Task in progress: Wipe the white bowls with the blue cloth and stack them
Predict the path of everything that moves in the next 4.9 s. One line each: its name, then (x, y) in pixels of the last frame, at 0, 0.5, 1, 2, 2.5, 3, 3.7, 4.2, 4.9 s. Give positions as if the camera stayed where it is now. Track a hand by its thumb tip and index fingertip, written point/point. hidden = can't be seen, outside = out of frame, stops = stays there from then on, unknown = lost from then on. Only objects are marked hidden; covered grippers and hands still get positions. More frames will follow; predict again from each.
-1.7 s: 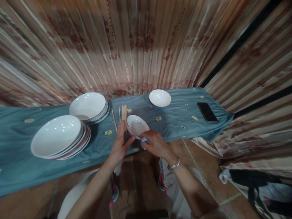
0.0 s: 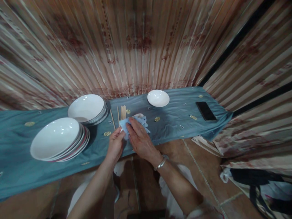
small white bowl with red character: (133, 127) (127, 129) (126, 130) (127, 128) (126, 127) (125, 126) (125, 127) (124, 126) (125, 124)
light blue cloth: (135, 125) (129, 126) (135, 124) (138, 124) (139, 124) (140, 123) (134, 132) (127, 137) (126, 137)
left hand: (128, 129)/(127, 128) (121, 127)/(123, 127) (118, 127)/(122, 128) (115, 127)/(121, 126) (114, 125)/(120, 124) (114, 123)/(120, 122) (114, 126)/(120, 121) (113, 126)/(120, 121) (116, 126)/(123, 123)
right hand: (129, 137)/(124, 124) (130, 131)/(125, 121) (138, 124)/(133, 115) unknown

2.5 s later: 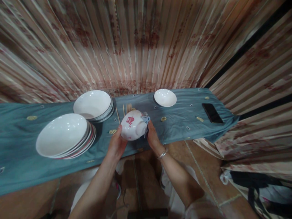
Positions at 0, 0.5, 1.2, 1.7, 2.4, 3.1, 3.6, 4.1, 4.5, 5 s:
small white bowl with red character: (134, 125) (133, 125) (132, 125) (131, 124) (133, 122) (137, 119) (139, 119) (137, 125) (136, 129) (137, 128)
light blue cloth: (146, 123) (147, 122) (141, 130) (135, 136) (134, 135) (133, 129) (131, 124) (132, 122) (135, 119) (138, 117)
left hand: (122, 123)/(128, 122) (122, 121)/(128, 120) (121, 124)/(127, 119) (120, 124)/(127, 119) (124, 124)/(130, 122) (122, 123)/(130, 121) (121, 123)/(132, 120) (123, 123)/(134, 117) (130, 124)/(135, 121) unknown
right hand: (149, 121)/(144, 116) (148, 125)/(144, 119) (137, 139)/(144, 127) (131, 150)/(139, 134) (131, 150)/(130, 135) (131, 141)/(126, 129) (131, 133)/(129, 120) (134, 129)/(131, 115) (137, 126)/(134, 113) (141, 121)/(138, 111)

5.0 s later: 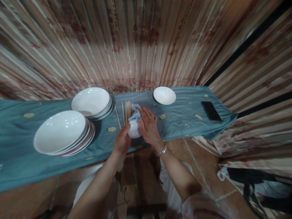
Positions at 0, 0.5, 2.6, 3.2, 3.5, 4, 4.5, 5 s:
small white bowl with red character: (136, 125) (137, 124) (133, 123) (132, 122) (132, 122) (131, 120) (132, 119) (136, 117)
light blue cloth: (136, 114) (140, 114) hidden (144, 127) (141, 131) (135, 134) (132, 135) (132, 129)

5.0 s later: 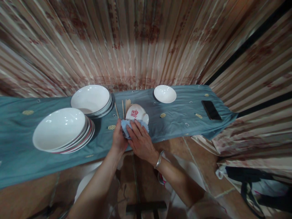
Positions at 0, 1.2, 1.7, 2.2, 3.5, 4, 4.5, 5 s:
small white bowl with red character: (136, 116) (137, 122) (137, 121) (134, 120) (130, 117) (134, 118) stops
light blue cloth: (132, 127) (143, 113) (148, 118) (147, 122) (135, 131) (147, 119) (145, 120) (144, 124)
left hand: (120, 118)/(128, 121) (131, 121)/(135, 120) (128, 120)/(132, 120) (122, 118)/(126, 115) (119, 118)/(124, 113) (125, 117)/(130, 113) (125, 118)/(131, 114) (123, 116)/(129, 113)
right hand: (129, 140)/(125, 127) (146, 111)/(141, 105) (149, 109)/(143, 108) (149, 112)/(144, 109) (139, 142)/(138, 126) (151, 129)/(151, 113) (143, 130)/(142, 115) (148, 133)/(143, 119)

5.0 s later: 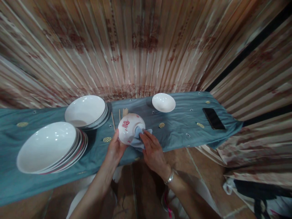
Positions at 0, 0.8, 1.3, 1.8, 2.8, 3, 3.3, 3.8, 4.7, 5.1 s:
small white bowl with red character: (131, 128) (130, 128) (132, 128) (131, 129) (136, 128) (136, 127) (137, 126) (145, 130) (143, 134) (141, 134)
light blue cloth: (140, 137) (136, 140) (142, 132) (137, 137) (143, 132) (143, 132) (142, 132) (141, 128) (150, 124) (144, 123)
left hand: (119, 128)/(126, 124) (120, 128)/(127, 123) (122, 128)/(127, 123) (120, 131)/(125, 126) (126, 126)/(132, 124) (126, 126)/(132, 125) (128, 125)/(133, 125) (138, 133)/(139, 134) stops
right hand: (145, 147)/(139, 133) (138, 152)/(134, 136) (144, 144)/(142, 129) (138, 149)/(137, 134) (143, 141)/(146, 127) (141, 144)/(144, 129) (146, 146)/(143, 132) (141, 138)/(139, 125) (155, 124)/(150, 115) (145, 133)/(143, 120)

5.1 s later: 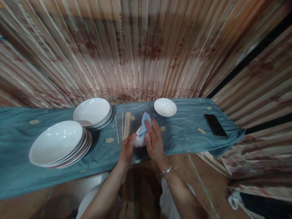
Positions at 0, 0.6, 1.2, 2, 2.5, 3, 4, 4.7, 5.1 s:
small white bowl with red character: (142, 136) (141, 137) (143, 133) (139, 128) (137, 127) (135, 127) (138, 130) (135, 130) (134, 130)
light blue cloth: (146, 125) (143, 126) (152, 127) (151, 128) (150, 132) (145, 137) (148, 129) (144, 132) (144, 136)
left hand: (138, 133)/(140, 135) (139, 135)/(140, 136) (135, 133)/(139, 136) (126, 127)/(131, 123) (124, 128)/(132, 122) (123, 129)/(131, 123) (127, 128)/(134, 124) (125, 129)/(132, 125) (124, 129)/(131, 124)
right hand: (147, 135)/(145, 121) (145, 135)/(142, 122) (154, 124)/(150, 118) (154, 125)/(151, 119) (142, 140)/(152, 128) (136, 149)/(146, 134) (146, 139)/(149, 126) (144, 143)/(142, 130) (146, 143)/(142, 133)

